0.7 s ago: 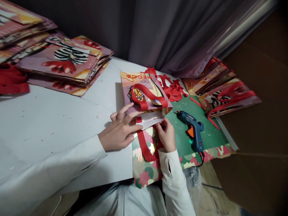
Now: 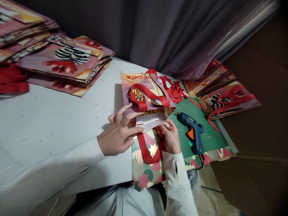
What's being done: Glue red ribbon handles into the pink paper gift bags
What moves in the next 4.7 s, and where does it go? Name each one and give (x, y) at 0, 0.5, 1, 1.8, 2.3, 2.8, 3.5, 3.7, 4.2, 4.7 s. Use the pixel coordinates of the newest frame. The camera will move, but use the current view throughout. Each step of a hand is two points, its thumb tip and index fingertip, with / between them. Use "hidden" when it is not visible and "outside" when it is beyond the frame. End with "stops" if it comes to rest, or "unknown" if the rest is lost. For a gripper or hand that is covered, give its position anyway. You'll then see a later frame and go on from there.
right hand: (159, 123)/(165, 122) (159, 124)/(165, 122) (161, 122)/(166, 121) (159, 123)/(164, 122) (159, 123)/(163, 122) (158, 121)/(158, 126) stops

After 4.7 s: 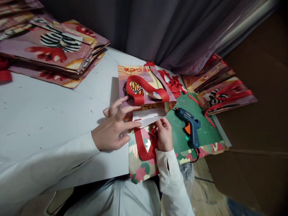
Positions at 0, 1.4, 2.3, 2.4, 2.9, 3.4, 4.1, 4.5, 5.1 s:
left hand: (125, 131)/(141, 127) (125, 133)/(142, 127) (125, 132)/(142, 128) (127, 130)/(142, 128) (131, 126)/(142, 128) (135, 124)/(138, 127) (133, 128)/(140, 131) stops
right hand: (156, 116)/(156, 121) (157, 116)/(156, 122) (158, 118)/(157, 119) (158, 117)/(158, 120) (158, 117)/(159, 122) (156, 118)/(157, 119) (140, 122)/(136, 123) (139, 122)/(136, 125) (140, 123)/(140, 122)

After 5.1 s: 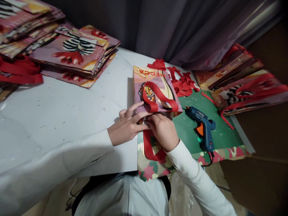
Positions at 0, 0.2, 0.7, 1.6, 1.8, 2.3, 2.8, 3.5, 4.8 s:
pink butterfly gift bag: (155, 93) (155, 93) (150, 89) (153, 74) (155, 65) (155, 63) (158, 65) (160, 66) (161, 69)
red ribbon handle: (153, 155) (153, 155) (147, 144) (152, 123) (153, 114) (151, 110) stops
left hand: (142, 126)/(147, 128) (143, 126)/(148, 128) (142, 120)/(147, 119) (142, 90)/(136, 95) (143, 82)/(137, 87) (142, 80)/(136, 85) (144, 83)/(138, 88) (145, 85)/(139, 90) (144, 91)/(139, 93)
right hand: (149, 121)/(148, 120) (149, 121)/(148, 121) (146, 126)/(149, 121) (145, 110)/(144, 110) (147, 100)/(144, 104) (146, 91)/(145, 95) (149, 89)/(146, 94) (149, 88)/(145, 94) (149, 91)/(150, 93)

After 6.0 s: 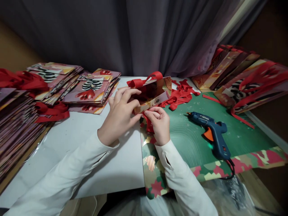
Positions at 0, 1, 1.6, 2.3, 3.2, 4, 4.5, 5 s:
red ribbon handle: (149, 124) (152, 126) (153, 126) (181, 134) (156, 129) stops
right hand: (145, 111)/(150, 111) (166, 108)/(163, 112) (160, 106)/(157, 111) (232, 132)/(231, 138) (164, 106)/(165, 112) (162, 104)/(163, 109) (162, 104)/(163, 110) (162, 104)/(162, 113)

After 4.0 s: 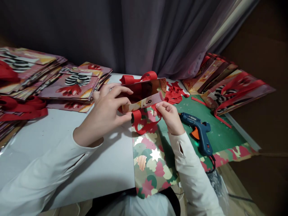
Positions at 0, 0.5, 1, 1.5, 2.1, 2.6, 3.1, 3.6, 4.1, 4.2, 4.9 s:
pink butterfly gift bag: (144, 94) (144, 95) (145, 94) (145, 95) (146, 95) (146, 96) (147, 97) (148, 97) (149, 97) (149, 97) (146, 100)
left hand: (132, 110)/(126, 114) (132, 111)/(127, 115) (135, 112)/(129, 116) (135, 113)/(130, 117) (135, 113)/(131, 117) (136, 115)/(132, 118) (136, 116)/(133, 119) (135, 116)/(134, 119) (135, 116)/(135, 121) (135, 116)/(135, 120) (136, 117)/(138, 120)
right hand: (155, 104)/(156, 109) (155, 104)/(156, 111) (155, 104)/(155, 113) (156, 104)/(156, 114) (155, 106)/(158, 113) (156, 107)/(158, 112) (156, 107)/(158, 112) (156, 108)/(158, 114) (156, 107)/(158, 114) (156, 106)/(158, 114) (160, 112)/(159, 117)

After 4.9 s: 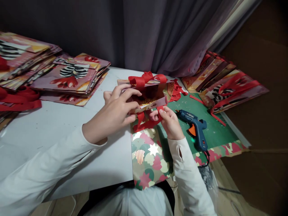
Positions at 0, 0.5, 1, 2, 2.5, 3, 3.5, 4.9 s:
pink butterfly gift bag: (146, 95) (150, 102) (150, 99) (146, 98) stops
red ribbon handle: (147, 124) (151, 128) (151, 125) (147, 142) (146, 142) (146, 142) (146, 144) (151, 133)
left hand: (136, 111)/(137, 115) (140, 125)/(145, 127) (139, 119)/(141, 120) (137, 122)/(140, 124) (139, 124)/(139, 125) (139, 124)/(138, 125) (138, 125)/(138, 125) (137, 128)/(145, 123)
right hand: (160, 108)/(159, 113) (162, 122)/(161, 123) (168, 135)/(165, 132) (156, 147)/(150, 142) (151, 134)/(152, 124) (152, 135)/(151, 128) (145, 153)/(144, 149) (140, 146)/(139, 133)

